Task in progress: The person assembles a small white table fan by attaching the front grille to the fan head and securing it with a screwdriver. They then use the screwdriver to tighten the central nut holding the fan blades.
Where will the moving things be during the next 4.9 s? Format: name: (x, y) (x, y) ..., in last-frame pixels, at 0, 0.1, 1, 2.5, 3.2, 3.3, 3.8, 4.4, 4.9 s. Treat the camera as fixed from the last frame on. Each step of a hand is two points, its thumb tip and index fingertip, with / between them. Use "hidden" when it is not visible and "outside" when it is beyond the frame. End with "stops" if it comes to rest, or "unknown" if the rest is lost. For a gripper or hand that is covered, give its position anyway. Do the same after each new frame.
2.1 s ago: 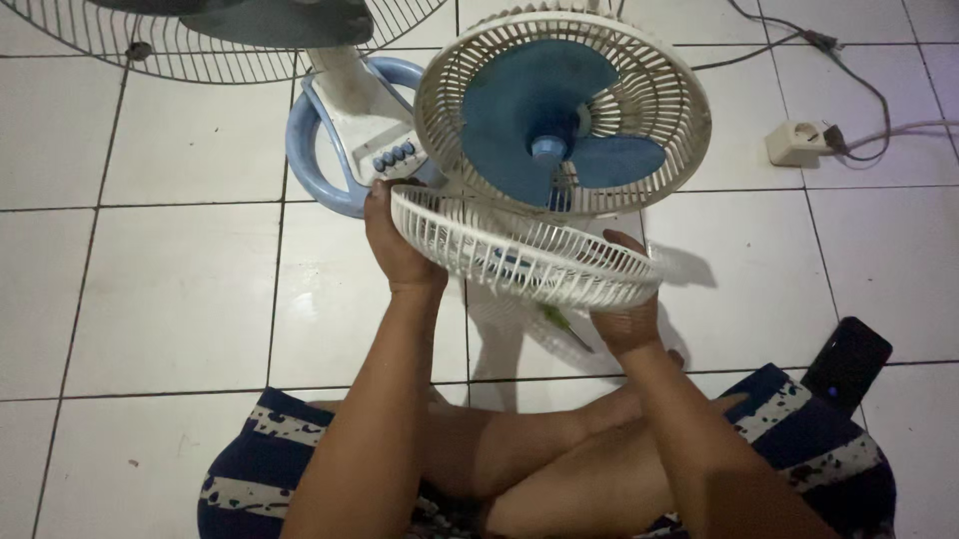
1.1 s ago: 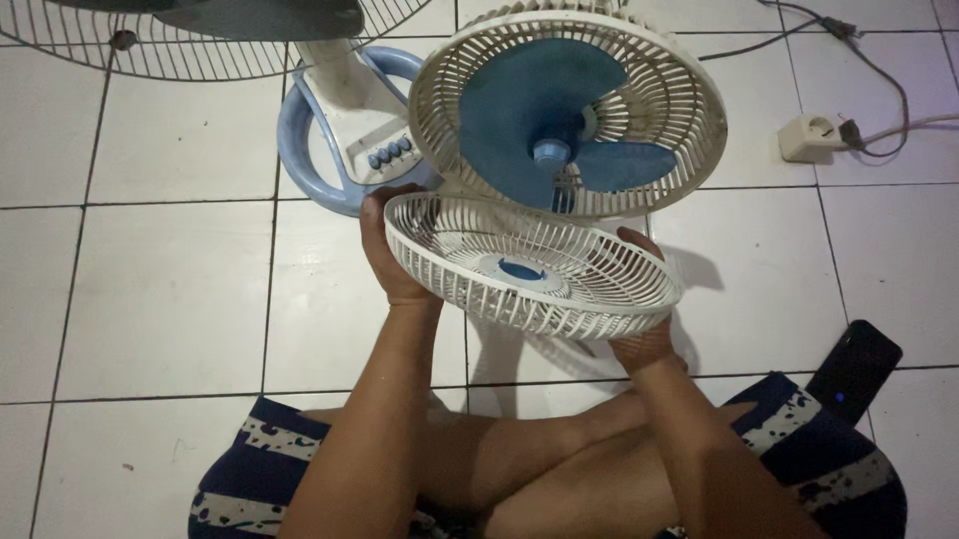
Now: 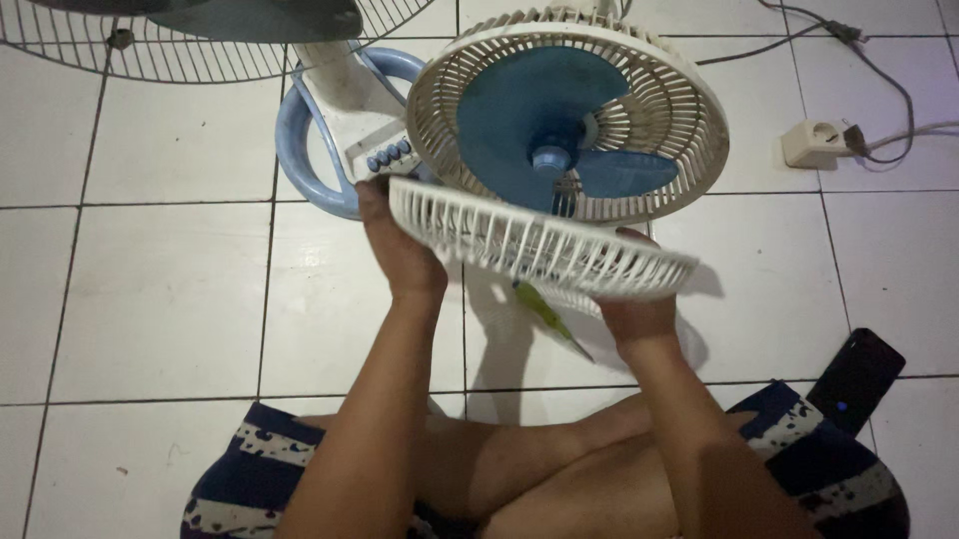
white front fan grille with blue center: (536, 247) (545, 214) (560, 161) (543, 173) (543, 211) (544, 227) (532, 254) (536, 249) (534, 246)
left hand: (355, 189)/(409, 181) (369, 178)/(401, 153) (400, 131)/(390, 92) (501, 161)/(393, 99) (371, 192)/(410, 151) (365, 202)/(411, 162) (345, 203)/(408, 185) (356, 193)/(415, 180) (359, 193)/(414, 186)
right hand: (581, 265)/(608, 231) (578, 265)/(609, 226) (584, 256)/(609, 223) (556, 139)/(621, 5) (709, 242)/(691, 196) (716, 255)/(697, 205) (704, 275)/(656, 242) (710, 258)/(660, 227) (707, 257)/(658, 225)

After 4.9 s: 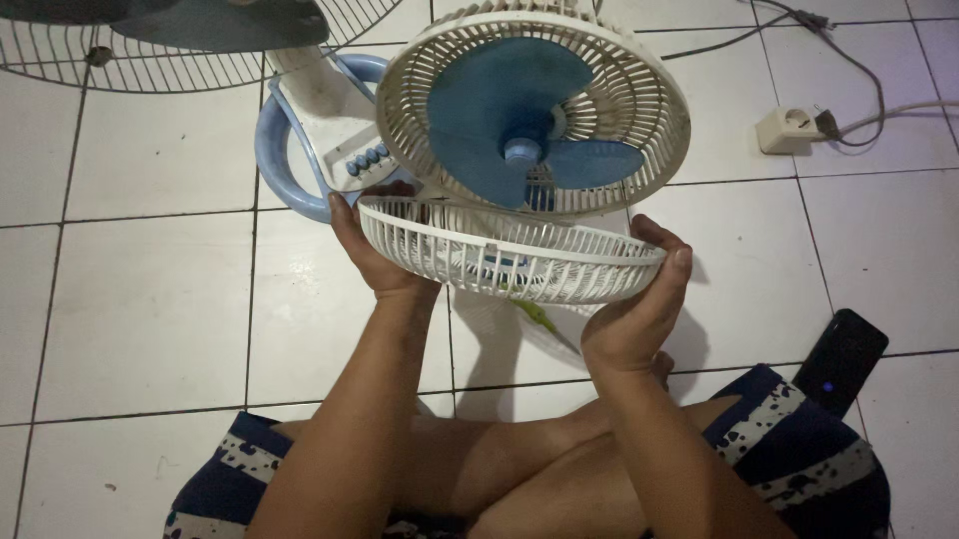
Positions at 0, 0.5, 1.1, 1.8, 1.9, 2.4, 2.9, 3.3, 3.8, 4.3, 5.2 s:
white front fan grille with blue center: (511, 252) (510, 244) (515, 232) (526, 182) (531, 177) (538, 161) (544, 163) (545, 163) (543, 159) stops
left hand: (328, 203)/(386, 193) (334, 189)/(381, 172) (341, 184)/(390, 161) (362, 149)/(392, 119) (364, 139)/(406, 117) (364, 132)/(405, 121) (374, 132)/(411, 126) (377, 130)/(407, 118) (373, 138)/(395, 113) (368, 126)/(398, 119) (368, 134)/(401, 123)
right hand: (689, 257)/(639, 225) (688, 255)/(635, 226) (695, 238)/(650, 212) (716, 186)/(672, 151) (717, 182)/(670, 147) (722, 165)/(677, 139) (727, 162)/(689, 126) (727, 165)/(697, 129) (728, 157)/(708, 109) (724, 154)/(691, 111) (722, 152)/(689, 116)

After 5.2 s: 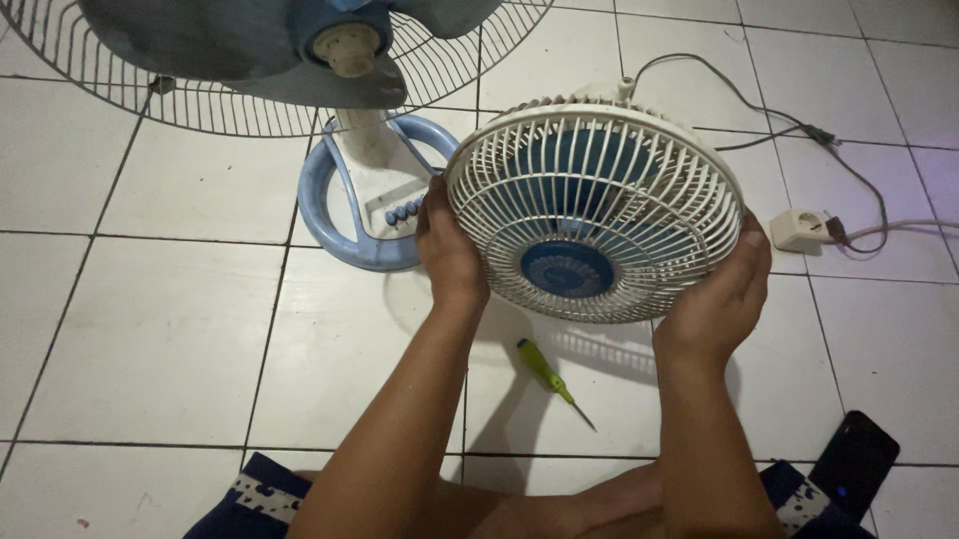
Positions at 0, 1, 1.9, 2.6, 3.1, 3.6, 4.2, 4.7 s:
left hand: (431, 185)/(456, 177) (435, 183)/(464, 181) (446, 169)/(459, 164) (498, 226)/(458, 148) (527, 223)/(464, 160) (527, 226)/(462, 167) (417, 224)/(469, 199) (423, 222)/(482, 193)
right hand: (758, 241)/(727, 205) (771, 239)/(722, 209) (773, 237)/(718, 213) (775, 244)/(717, 220) (778, 256)/(720, 213) (753, 286)/(723, 239) (738, 283)/(700, 232) (719, 283)/(681, 235)

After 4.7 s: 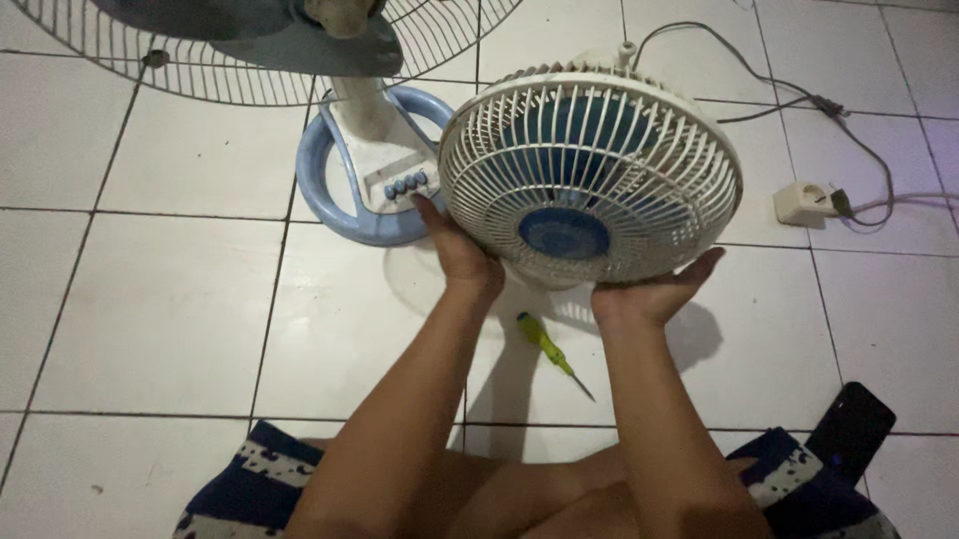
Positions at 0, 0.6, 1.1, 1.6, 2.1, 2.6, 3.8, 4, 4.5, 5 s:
white front fan grille with blue center: (583, 189) (587, 189) (577, 190) (564, 204) (563, 200) (569, 217) (569, 217) (569, 217) (569, 217) (580, 194)
small white table fan with blue blades: (589, 154) (590, 152) (585, 153) (571, 165) (570, 159) (576, 176) (576, 176) (576, 176) (576, 176) (583, 157)
lime green screwdriver: (553, 352) (553, 352) (553, 352) (553, 352) (553, 352) (537, 345) (583, 325) (601, 319) (572, 303) (493, 286)
left hand: (414, 198)/(474, 167) (432, 218)/(479, 184) (475, 182)/(433, 153) (430, 158)/(423, 156) (431, 154)/(416, 137) (503, 285)/(474, 241) (481, 236)/(470, 206) (489, 320)/(450, 277) (533, 228)/(512, 164) (404, 152)/(400, 118)
right hand: (718, 255)/(679, 207) (675, 237)/(640, 201) (728, 211)/(765, 170) (658, 218)/(733, 161) (662, 236)/(701, 234) (538, 358)/(544, 351) (616, 352)/(591, 305) (636, 362)/(610, 305) (641, 343)/(583, 286) (480, 334)/(479, 278)

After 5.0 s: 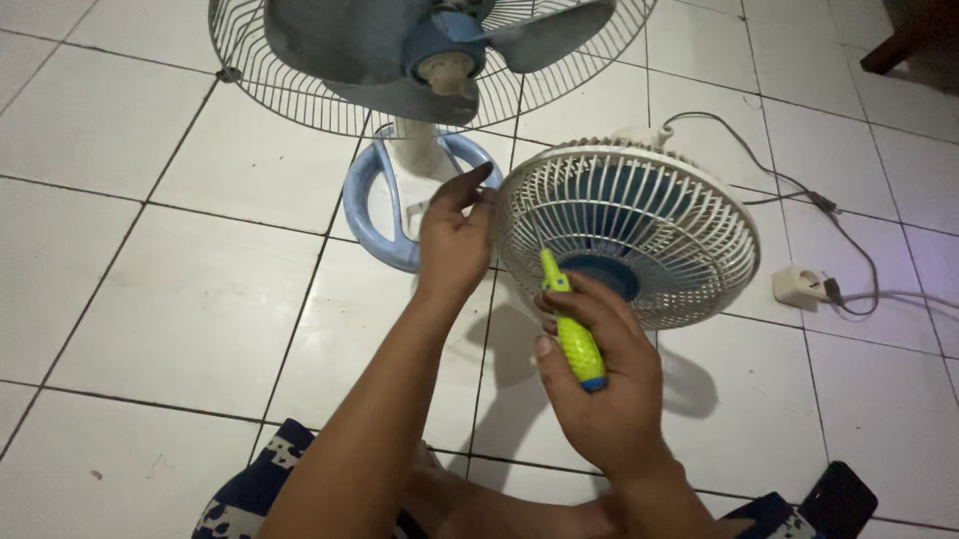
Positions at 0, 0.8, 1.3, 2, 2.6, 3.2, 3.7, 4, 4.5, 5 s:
white front fan grille with blue center: (620, 246) (636, 247) (639, 245) (641, 242) (643, 241) (644, 242) (640, 239) (647, 242) stops
small white table fan with blue blades: (626, 216) (641, 217) (643, 215) (644, 212) stops
lime green screwdriver: (565, 304) (527, 268) (539, 267) (534, 264) (539, 264) (545, 285) (519, 276) (532, 267) (536, 284) (543, 274)
left hand: (491, 187)/(489, 159) (515, 186)/(518, 174) (516, 183)/(519, 171) (512, 186)/(516, 176) (510, 189)/(519, 178) (514, 192)/(519, 175) (515, 189)/(522, 172) (525, 198)/(530, 175) (523, 199)/(523, 183) (527, 196)/(524, 185)
right hand: (547, 342)/(554, 296) (505, 299)/(524, 257) (531, 307)/(543, 257) (526, 311)/(531, 262) (531, 308)/(541, 260) (541, 328)/(551, 278) (514, 309)/(525, 262) (533, 309)/(570, 240) (527, 284)/(545, 263) (535, 287)/(561, 244)

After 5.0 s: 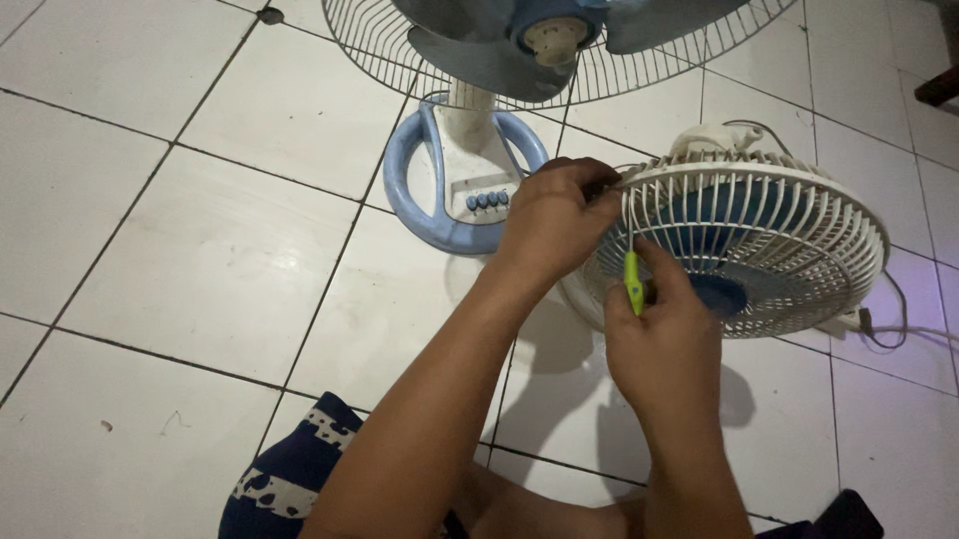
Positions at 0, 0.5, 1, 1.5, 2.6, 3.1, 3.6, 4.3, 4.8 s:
lime green screwdriver: (634, 281) (623, 285) (599, 293) (605, 294) (581, 297) (588, 302) (592, 302) (604, 305) (641, 315)
left hand: (617, 196)/(609, 183) (613, 196)/(607, 179) (618, 200)/(612, 187) (619, 204)/(613, 192) (620, 216)/(613, 199) stops
right hand: (617, 294)/(644, 251) (604, 293)/(635, 234) (595, 273)/(612, 245) (614, 268)/(607, 243) (614, 248)/(592, 261) (604, 256)/(593, 270) (615, 253)/(593, 266) (618, 249)/(597, 263) (633, 280)/(640, 268)

